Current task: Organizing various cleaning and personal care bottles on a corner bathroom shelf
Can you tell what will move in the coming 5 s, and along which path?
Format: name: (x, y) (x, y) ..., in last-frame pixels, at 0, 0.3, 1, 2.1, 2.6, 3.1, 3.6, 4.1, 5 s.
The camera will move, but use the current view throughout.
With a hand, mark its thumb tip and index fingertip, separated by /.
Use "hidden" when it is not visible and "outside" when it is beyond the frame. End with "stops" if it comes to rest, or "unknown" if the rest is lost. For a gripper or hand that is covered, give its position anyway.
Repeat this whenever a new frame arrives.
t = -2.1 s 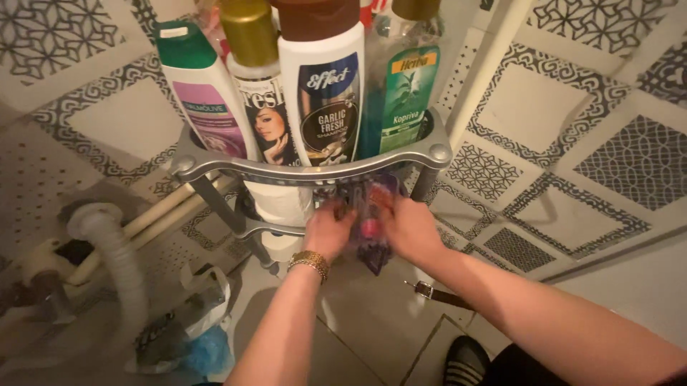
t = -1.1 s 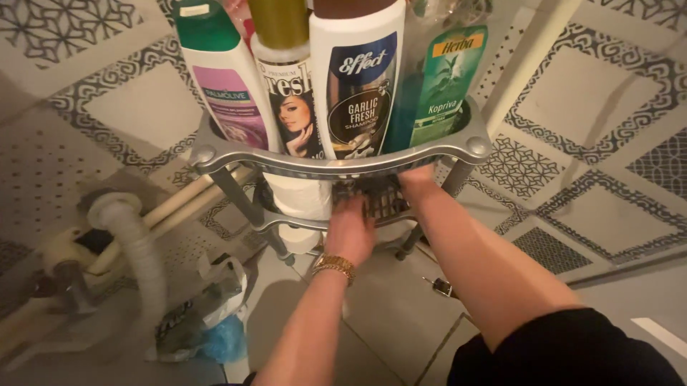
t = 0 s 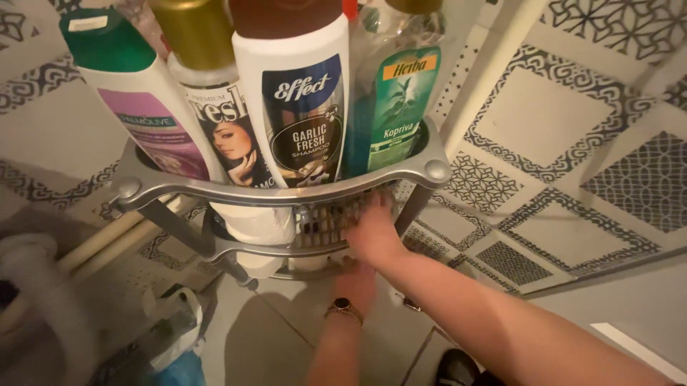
white toilet paper roll: (341, 258) (342, 256) (346, 305) (300, 221) (304, 221) (303, 220) (306, 237) stops
white toilet paper roll: (260, 264) (260, 264) (260, 264) (261, 258) (258, 259) (263, 261) (304, 290) (320, 229) (308, 218)
left hand: (369, 273)/(367, 274) (368, 271)/(358, 261) (337, 298)/(337, 278) (256, 279)/(255, 250) (259, 269)/(263, 260) (280, 273)/(274, 279) (289, 287)/(299, 278) (308, 253)/(314, 248) (276, 245)/(293, 224)
right hand: (339, 225)/(354, 210) (351, 255)/(362, 261) (358, 309)/(346, 276) (304, 230)/(308, 215) (314, 227)/(326, 223) (330, 237)/(315, 210) (336, 296)/(311, 255) (326, 264)/(330, 200) (315, 222)/(341, 213)

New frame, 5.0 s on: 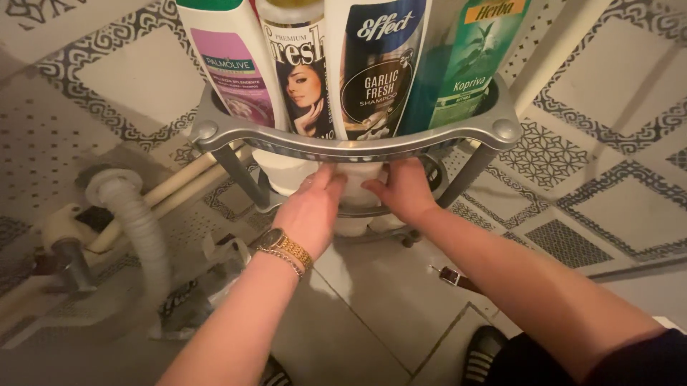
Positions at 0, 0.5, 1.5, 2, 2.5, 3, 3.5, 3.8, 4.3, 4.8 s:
white toilet paper roll: (386, 223) (386, 223) (382, 226) (381, 228) (370, 276) (409, 187) (420, 174) (420, 171) (417, 171) (411, 175)
left hand: (326, 201)/(343, 182) (332, 200)/(348, 183) (340, 199)/(342, 203) (340, 205)/(341, 201) (346, 217)/(348, 195) (339, 202)/(343, 202) (337, 205)/(345, 197) (340, 203)/(346, 198) (326, 196)/(334, 195) (329, 198)/(335, 193)
right hand: (362, 184)/(389, 178) (380, 176)/(396, 183) (383, 233)/(393, 226) (392, 221)/(394, 231) (387, 291)/(381, 274) (413, 210)/(419, 200) (434, 175)/(434, 169) (430, 172)/(429, 166) (425, 167)/(424, 178) (403, 181)/(412, 174)

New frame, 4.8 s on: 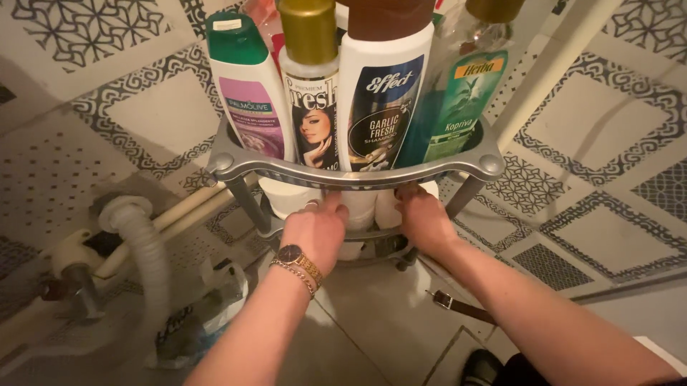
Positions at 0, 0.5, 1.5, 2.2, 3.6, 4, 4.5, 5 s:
right hand: (397, 209)/(406, 203) (402, 209)/(403, 209) (333, 242)/(349, 224) (359, 228)/(358, 234) (370, 258)/(385, 255) (365, 261)/(370, 248) (363, 265)/(364, 245) (371, 262)/(371, 255)

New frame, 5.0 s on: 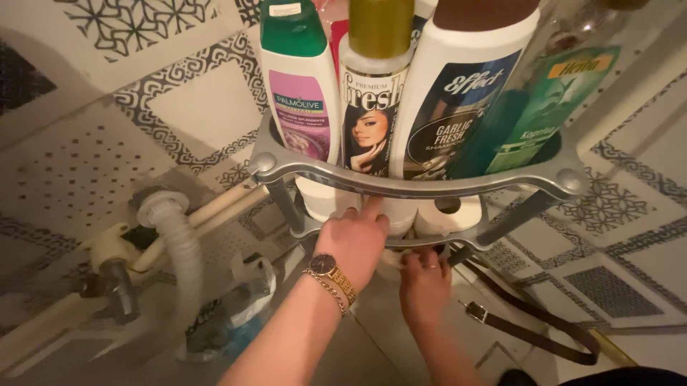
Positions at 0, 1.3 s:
white toilet paper roll: (448, 214) (464, 210)
right hand: (405, 269)/(405, 263) (465, 220)/(473, 218)

